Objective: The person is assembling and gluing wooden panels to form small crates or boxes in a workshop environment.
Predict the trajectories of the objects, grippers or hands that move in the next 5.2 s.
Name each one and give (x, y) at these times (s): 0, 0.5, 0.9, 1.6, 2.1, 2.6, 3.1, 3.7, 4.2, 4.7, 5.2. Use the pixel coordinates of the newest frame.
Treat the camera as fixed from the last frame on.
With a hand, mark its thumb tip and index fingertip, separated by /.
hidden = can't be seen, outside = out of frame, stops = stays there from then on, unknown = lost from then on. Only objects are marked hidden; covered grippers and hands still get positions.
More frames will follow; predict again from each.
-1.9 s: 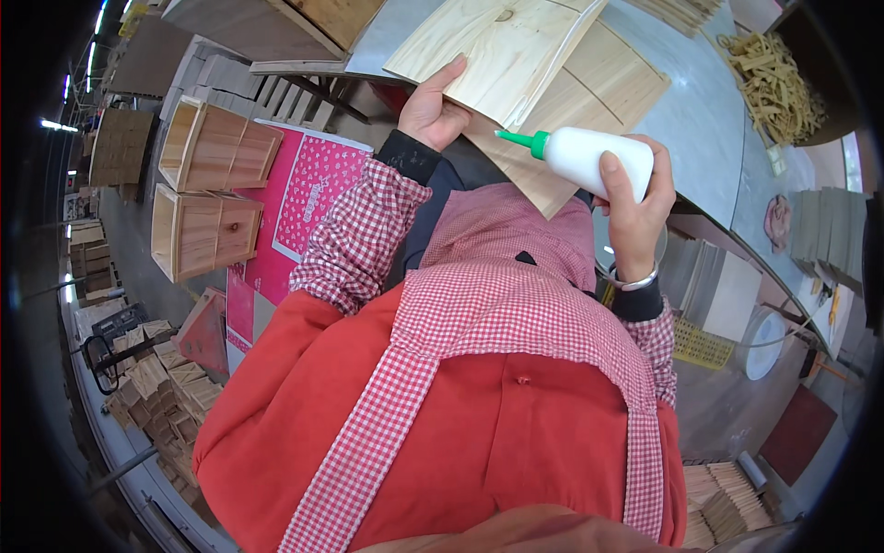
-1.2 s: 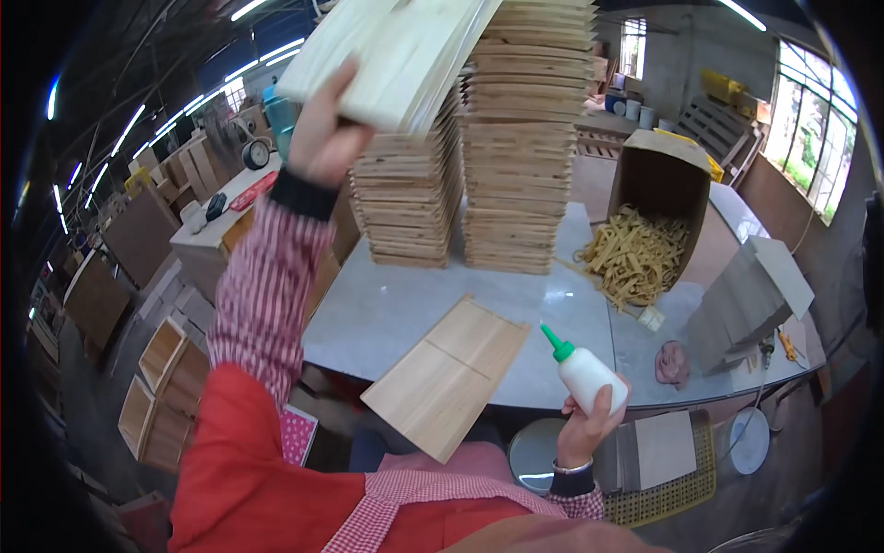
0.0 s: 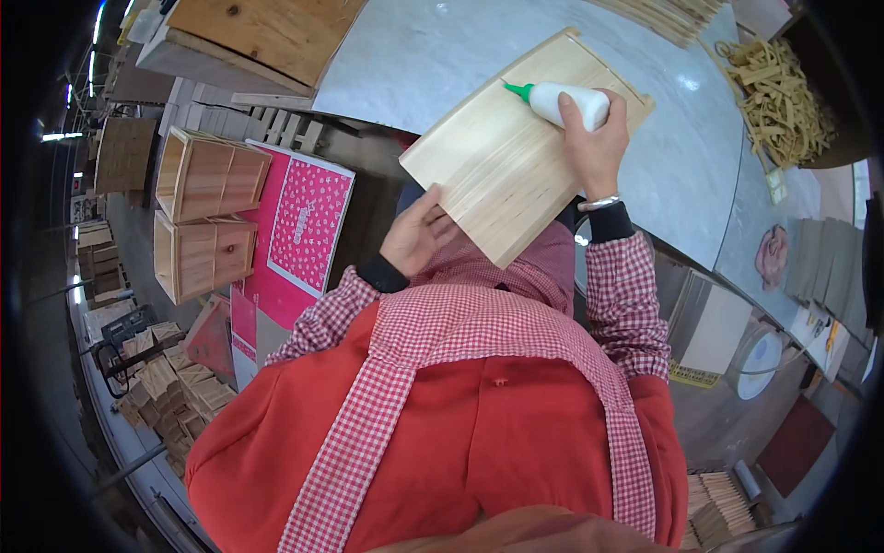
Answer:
white glue bottle with green nozzle: (564, 105) (610, 155) (672, 202) (730, 166) (669, 203) (620, 216) (720, 179) (718, 154) (742, 175) (746, 177) (733, 169)
plain pale grooved wooden panel: (511, 152) (515, 147) (526, 143) (525, 141) (529, 98) (516, 74) (493, 108) (470, 92) (412, 78) stops
left hand: (434, 189)/(448, 191) (480, 195)/(497, 185) (470, 187)/(487, 169) (449, 195)/(468, 174) (463, 149)/(483, 127) (470, 103)/(490, 85) (422, 164)/(444, 142) (411, 161)/(429, 136) (350, 116)/(345, 122) unknown
right hand: (564, 97)/(596, 93) (609, 155)/(638, 143) (690, 202)/(696, 202) (751, 171)/(746, 177) (694, 204)/(696, 200) (639, 218)/(654, 202) (745, 196)/(737, 190) (741, 164)/(741, 165) (766, 193)/(752, 183) (768, 195)/(756, 186) (756, 187)/(747, 181)

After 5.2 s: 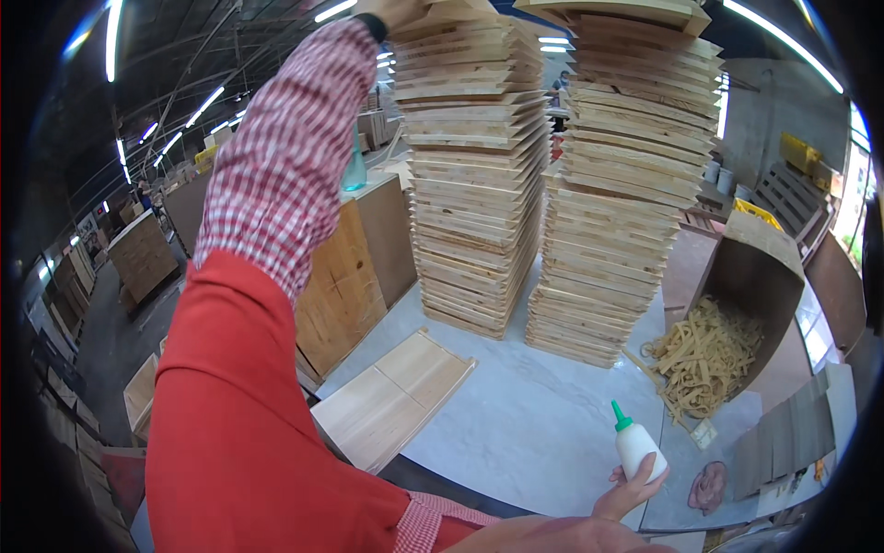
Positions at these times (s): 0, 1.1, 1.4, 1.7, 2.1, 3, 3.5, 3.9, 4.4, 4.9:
white glue bottle with green nozzle: (638, 449) (639, 466) (664, 488) (672, 500) (620, 403) (651, 473) (604, 427) (595, 415) (638, 459) (540, 462)
knotty wooden panel with dark lengthwise stripe: (445, 12) (241, 83) (353, 311) (506, 459) (513, 463) (513, 498) (507, 486) (508, 487) (505, 489) (496, 493)
knotty wooden panel with brown blotch: (449, 26) (233, 169) (342, 421) (584, 466) (516, 410) stops
left hand: (429, 0)/outside (191, 101)/(196, 102) (275, 358)/(289, 336) (453, 480)/(463, 471) (448, 502)/(456, 501) (442, 509)/(451, 499) (451, 516)/(462, 514) stops
right hand: (658, 453)/(655, 450) (661, 476)/(654, 467) (685, 500)/(676, 488) (692, 509)/(689, 497) (640, 403)/(643, 398) (669, 476)/(666, 471) (615, 424)/(628, 420) (597, 412)/(619, 401) (637, 456)/(658, 446) (545, 458)/(571, 448)

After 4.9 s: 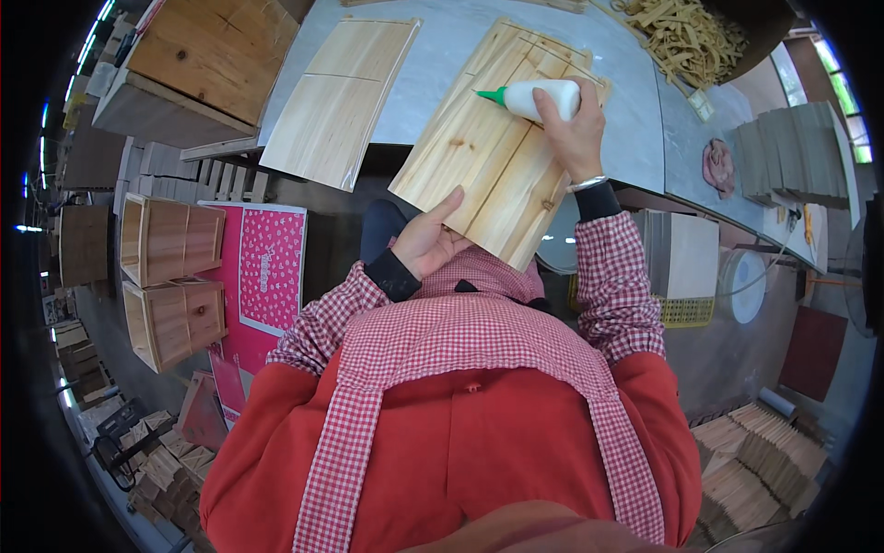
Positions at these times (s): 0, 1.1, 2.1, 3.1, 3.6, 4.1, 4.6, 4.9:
white glue bottle with green nozzle: (536, 100) (672, 120) (640, 166) (681, 128) (692, 92) (696, 152) (651, 116) (574, 48)
knotty wooden panel with dark lengthwise stripe: (495, 155) (503, 136) (495, 105) (478, 92) (397, 58) hidden hidden hidden
left hand: (457, 191)/(472, 194) (442, 194)/(458, 182) (439, 147)/(456, 133) (404, 154)/(424, 138) (336, 157)/(352, 129) unknown
right hand: (541, 93)/(567, 80) (696, 121)/(689, 126) (663, 158)/(661, 154) (712, 137)/(704, 133) (721, 105)/(716, 100) (724, 164)/(719, 156) (675, 119)/(669, 122) (582, 42)/(598, 44)

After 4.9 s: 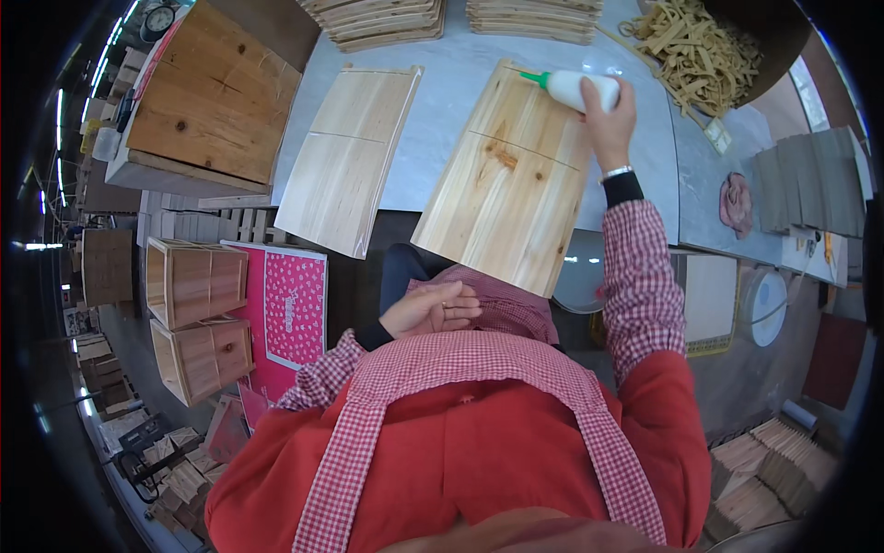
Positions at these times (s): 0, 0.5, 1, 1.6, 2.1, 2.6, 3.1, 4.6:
white glue bottle with green nozzle: (577, 90) (582, 77) (587, 120) (586, 151) (654, 198) (670, 111) (658, 181) (659, 201)
knotty wooden panel with brown blotch: (511, 176) (512, 175) (508, 178) (507, 180) (515, 173) (518, 173) (512, 162) (510, 152)
left hand: (454, 282)/(471, 289) (484, 257)/(501, 252) (492, 245)/(509, 238) (498, 248)/(508, 238) (477, 238)/(491, 221) (465, 244)/(480, 227) (463, 227)/(478, 207) (458, 225)/(475, 200)
right hand: (584, 83)/(602, 82) (583, 70)/(604, 59) (594, 112)/(612, 106) (592, 146)/(610, 126) (673, 188)/(677, 181) (683, 101)/(686, 110) (675, 168)/(676, 167) (680, 191)/(684, 185)

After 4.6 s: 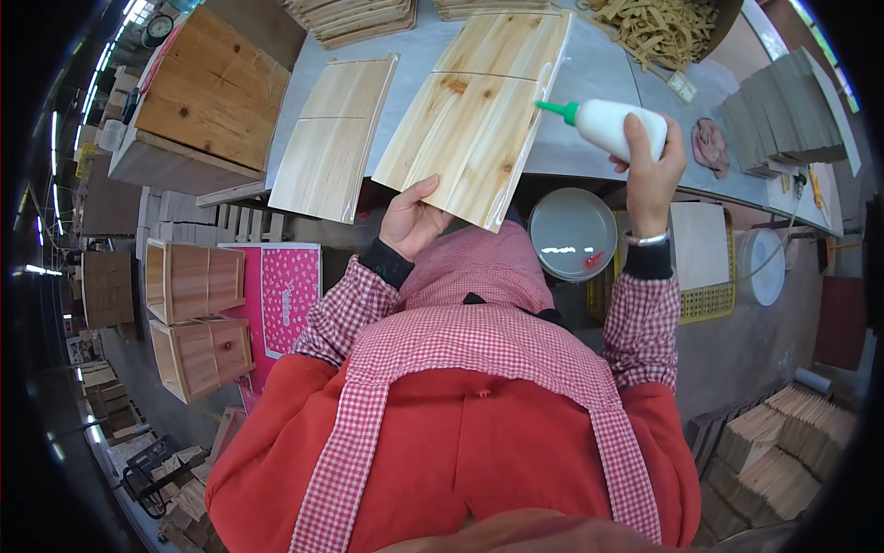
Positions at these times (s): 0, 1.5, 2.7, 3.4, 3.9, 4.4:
white glue bottle with green nozzle: (616, 127) (686, 122) stops
knotty wooden panel with brown blotch: (477, 111) (365, 44) (272, 104) (314, 132) (375, 101) (426, 86)
left hand: (433, 179)/(449, 160) (310, 156)/(321, 130) (264, 227)/(285, 171) (337, 202)/(332, 167) (398, 176)/(385, 151) (434, 181)/(427, 163)
right hand: (635, 116)/(642, 116) (717, 117)/(726, 113) unknown

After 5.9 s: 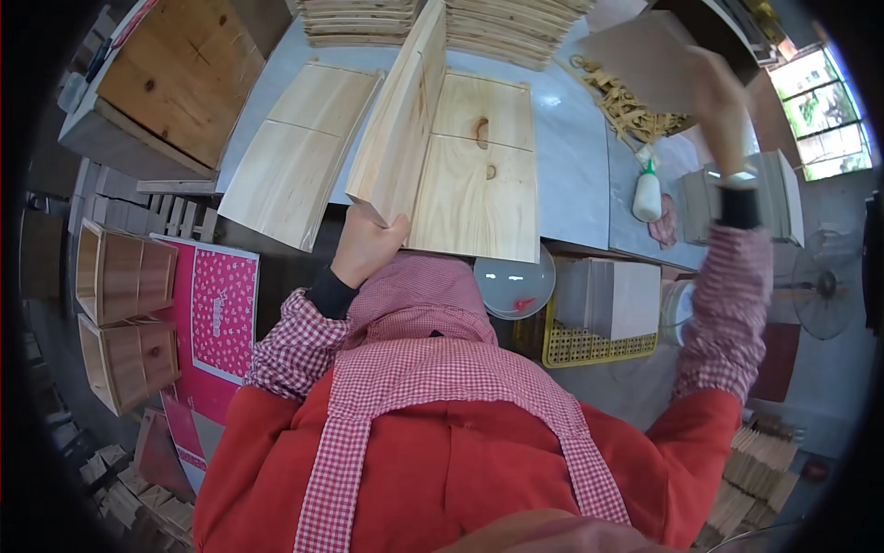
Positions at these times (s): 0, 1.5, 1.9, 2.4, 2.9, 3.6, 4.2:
thin grey square board: (642, 62) (499, 48) (495, 51) (494, 47) (497, 52) (497, 43) (497, 43)
thin pale rectangular board: (634, 300) (634, 300) hidden hidden hidden (621, 286) (640, 312)
left hand: (405, 213)/(397, 214) (400, 232)/(395, 213) (404, 234)/(398, 212) (404, 236)/(399, 216) (405, 238)/(403, 219) (403, 214)/(390, 192) (402, 214)/(393, 203)
right hand: (706, 82)/(702, 60) (531, 37)/(531, 32) (517, 50)/(528, 39) (510, 46)/(525, 36) (505, 46)/(517, 30) (620, 319)/(623, 337) (645, 355)/(644, 356)

